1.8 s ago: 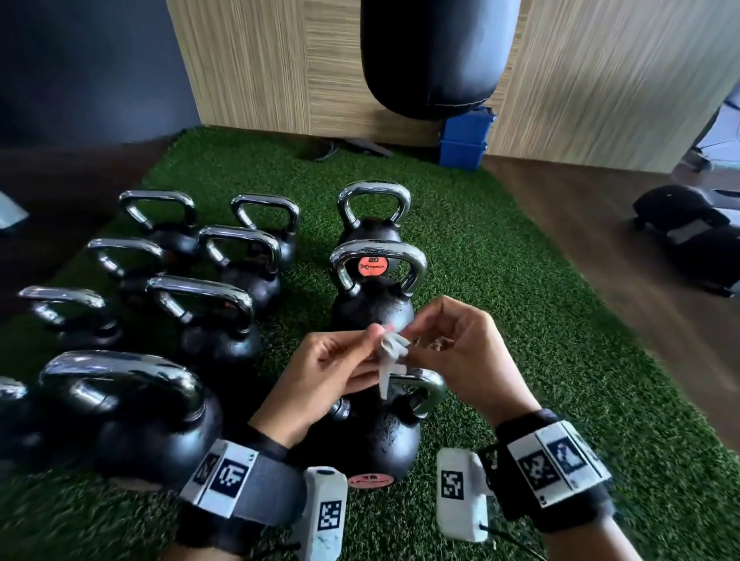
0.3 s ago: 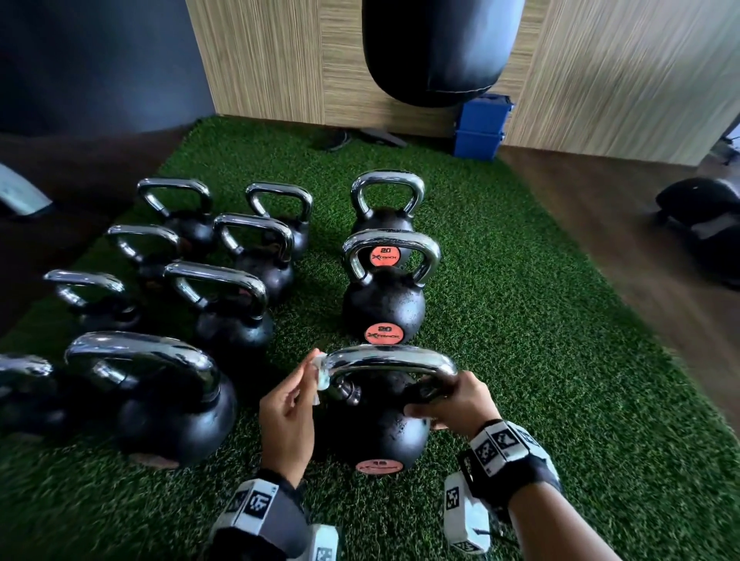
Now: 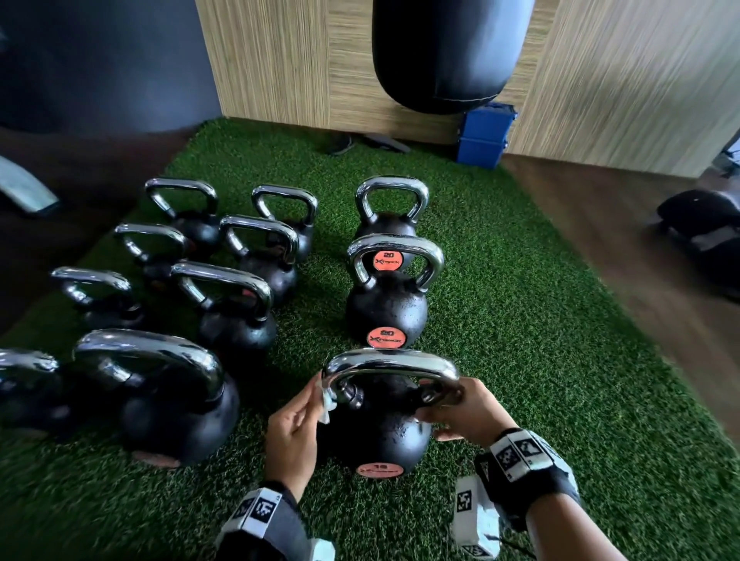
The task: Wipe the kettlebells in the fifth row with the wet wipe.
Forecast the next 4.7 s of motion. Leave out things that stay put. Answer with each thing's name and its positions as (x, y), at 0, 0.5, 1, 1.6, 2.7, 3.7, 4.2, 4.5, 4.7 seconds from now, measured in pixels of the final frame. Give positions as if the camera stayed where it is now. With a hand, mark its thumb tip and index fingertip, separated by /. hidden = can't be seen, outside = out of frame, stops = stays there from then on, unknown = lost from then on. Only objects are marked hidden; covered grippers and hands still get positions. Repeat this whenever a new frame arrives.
white wet wipe: (327, 399) (342, 376) (372, 357) (380, 321) (370, 438) (387, 337) (429, 357) (418, 359) (411, 352)
left hand: (320, 391)/(324, 374) (351, 370)/(342, 360) (369, 352)/(369, 343) (379, 316)/(379, 303) (381, 436)/(385, 412) (379, 341)/(383, 338) (409, 456)/(380, 364) (379, 447)/(370, 363) (372, 454)/(380, 378)
right hand: (418, 419)/(422, 398) (446, 444)/(444, 433) (392, 401)/(400, 378) (389, 412)/(402, 370) (392, 410)/(391, 387) (380, 348)/(382, 324) (432, 362)/(436, 355) (416, 362)/(424, 356) (404, 355)/(415, 351)

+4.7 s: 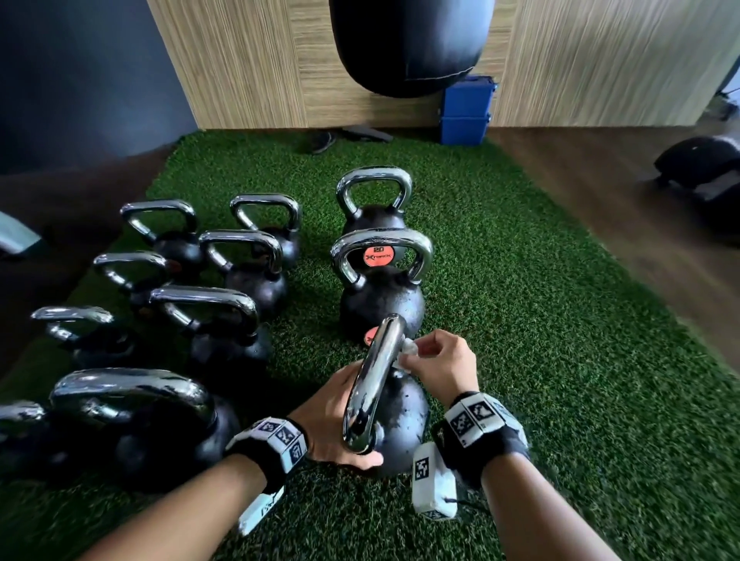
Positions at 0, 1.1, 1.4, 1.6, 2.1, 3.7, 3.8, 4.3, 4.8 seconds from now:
white wet wipe: (407, 350) (404, 317) (390, 333) (385, 356) (376, 404) (397, 354) (400, 347) (400, 359) (400, 370)
black kettlebell with chrome handle: (384, 405) (382, 391) (382, 387) (380, 383) (375, 396) (377, 402) (376, 402) (373, 400) (374, 406)
left hand: (378, 464)/(378, 382) (383, 439)/(379, 368) (386, 424)/(380, 373) (388, 421)/(384, 362) (372, 447)/(375, 401) (376, 466)/(382, 359) (375, 466)/(378, 352) (370, 468)/(379, 354) (397, 440)/(370, 327)
right hand: (400, 355)/(412, 349) (398, 329)/(402, 313) (382, 347)/(395, 336) (373, 373)/(391, 360) (373, 415)/(373, 401) (379, 366)/(392, 358) (380, 359)/(396, 352) (394, 343)/(398, 349) (400, 346)/(394, 292)

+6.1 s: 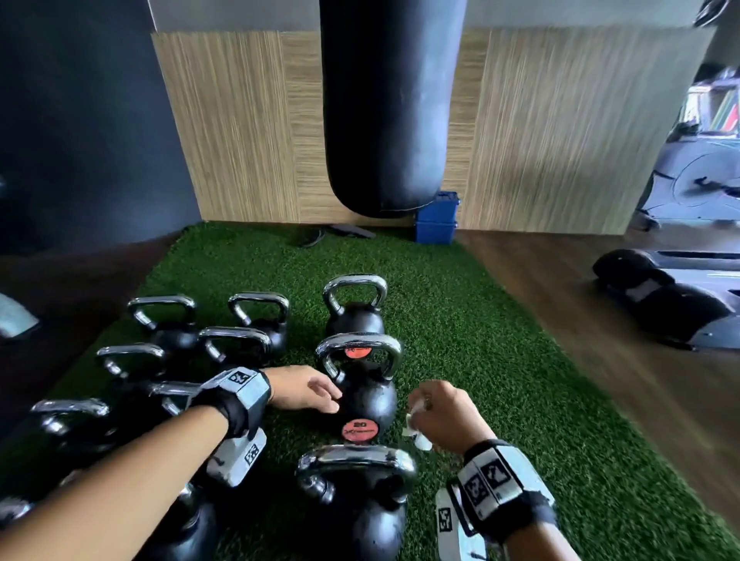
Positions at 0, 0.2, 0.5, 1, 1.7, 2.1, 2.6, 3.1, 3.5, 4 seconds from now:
white wet wipe: (416, 428) (402, 377) (381, 327) (365, 315) (366, 335) (378, 335) (400, 346) (402, 368) (403, 374) (373, 335)
black kettlebell with chrome handle: (361, 389) (361, 389) (353, 380) (363, 374) (371, 381) stops
left hand: (338, 415)/(342, 400) (322, 408)/(305, 406) (352, 390)/(335, 375) (357, 386)/(336, 379) (357, 388)/(328, 384) (359, 386)/(328, 383) (355, 388)/(332, 382) (358, 387)/(339, 384) (299, 356)/(301, 356) (374, 323)/(378, 322)
right hand: (422, 413)/(410, 407) (405, 367)/(397, 363) (378, 330)/(373, 326) (360, 320)/(354, 313) (359, 332)/(361, 326) (374, 335)/(374, 333) (398, 345)/(402, 335) (396, 371)/(402, 363) (405, 379)/(402, 369) (375, 336)/(391, 324)

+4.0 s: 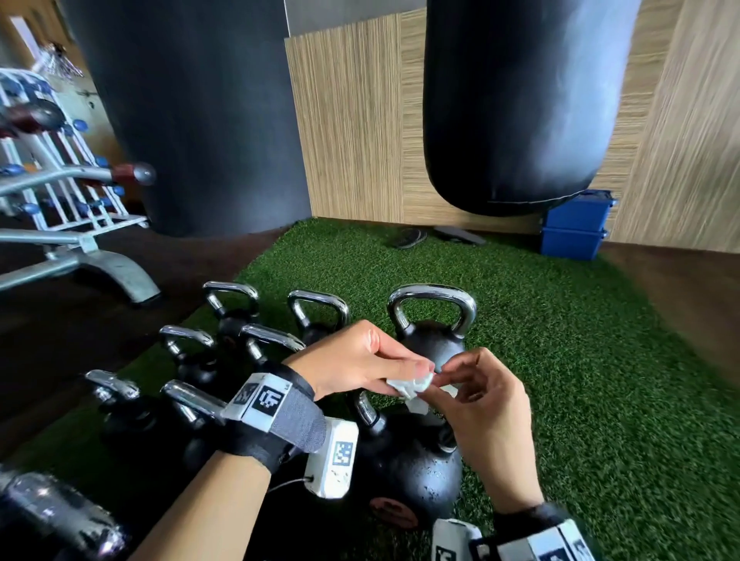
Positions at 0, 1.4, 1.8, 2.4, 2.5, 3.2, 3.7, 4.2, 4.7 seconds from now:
white wet wipe: (414, 387) (342, 384) (342, 418) (359, 413) (368, 404) (388, 382) (388, 377) (374, 428) (372, 471)
left hand: (420, 367)/(430, 366) (343, 375)/(357, 367) (340, 408)/(347, 422) (375, 398)/(356, 411) (386, 388)/(361, 403) (389, 373)/(398, 374) (382, 365)/(392, 359) (382, 416)/(384, 408) (386, 459)/(384, 449)
right hand: (415, 392)/(445, 377) (425, 448)/(446, 426) (421, 453)/(441, 440) (466, 478)/(456, 471) (459, 479)/(439, 474) (407, 438)/(428, 408) (408, 440)/(430, 407) stops

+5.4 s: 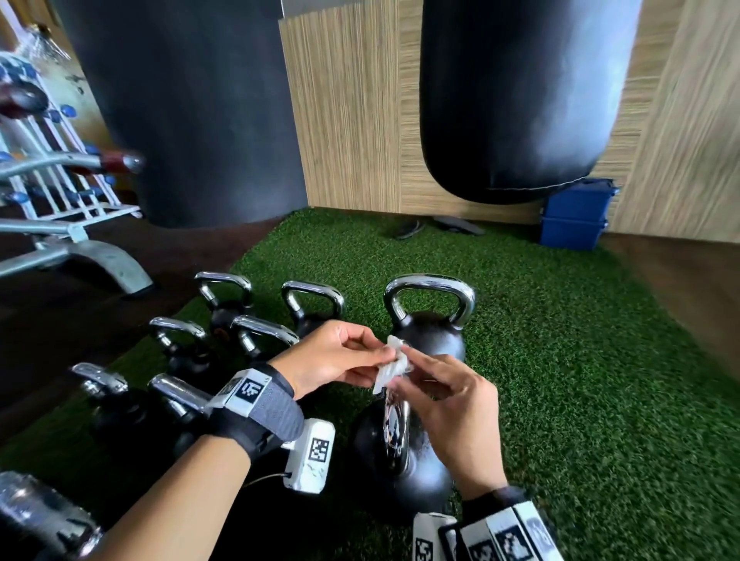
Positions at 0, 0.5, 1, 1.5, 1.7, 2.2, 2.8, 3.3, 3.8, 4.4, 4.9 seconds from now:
white wet wipe: (391, 364) (432, 381) (417, 363) (415, 368) (415, 375) (412, 436) (409, 454) (394, 422) (379, 391) (390, 368) (400, 398)
left hand: (392, 357)/(387, 359) (367, 412)/(379, 390) (400, 425)/(387, 393) (384, 420)/(371, 392) (375, 418)/(370, 392) (372, 431)/(358, 416) (378, 423)/(374, 404) (383, 412)/(374, 393) (375, 413)/(374, 405) (392, 405)/(388, 388) (392, 410)/(391, 392)
right hand: (387, 386)/(400, 348) (429, 387)/(435, 376) (409, 371)/(414, 357) (421, 371)/(412, 354) (419, 373)/(411, 360) (414, 452)/(414, 430) (414, 455)/(402, 444) (404, 440)/(394, 440) (383, 410)/(373, 392) (402, 370)/(409, 369) (406, 386)/(416, 395)

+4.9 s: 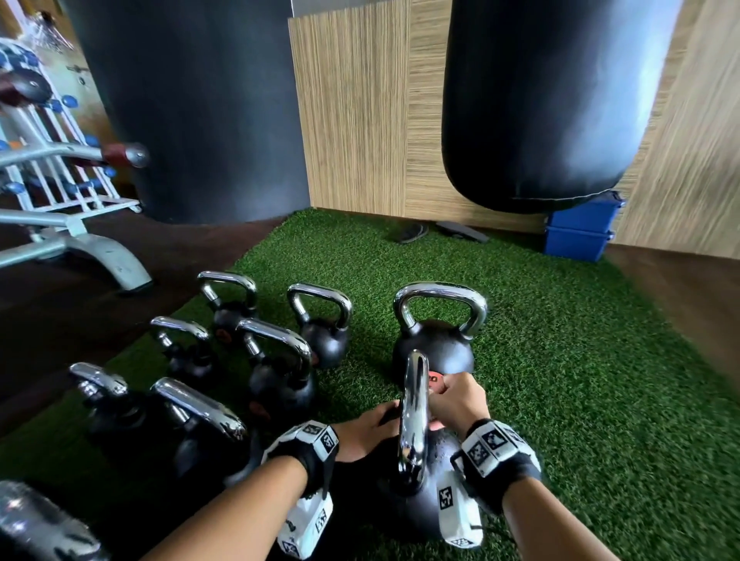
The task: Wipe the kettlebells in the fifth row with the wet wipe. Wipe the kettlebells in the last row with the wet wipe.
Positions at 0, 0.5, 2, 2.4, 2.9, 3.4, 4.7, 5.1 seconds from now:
white wet wipe: (416, 410) (435, 457) (487, 284) (458, 276) (437, 273) (449, 282) (472, 282) (445, 265)
black kettlebell with chrome handle: (416, 453) (411, 454) (420, 415) hidden hidden hidden hidden hidden
left hand: (404, 422)/(401, 403) (410, 367)/(437, 369) (388, 318)/(372, 310) (424, 332)/(413, 334) (430, 319)/(428, 326) (431, 328)/(426, 314) (414, 253)/(421, 248) (441, 260)/(448, 258)
right hand: (419, 397)/(430, 408) (399, 420)/(414, 441) (484, 279)/(475, 275) (460, 275)/(453, 261) (432, 273)/(428, 266) (460, 288)/(448, 281) (479, 286)/(484, 278) (450, 265)/(468, 257)

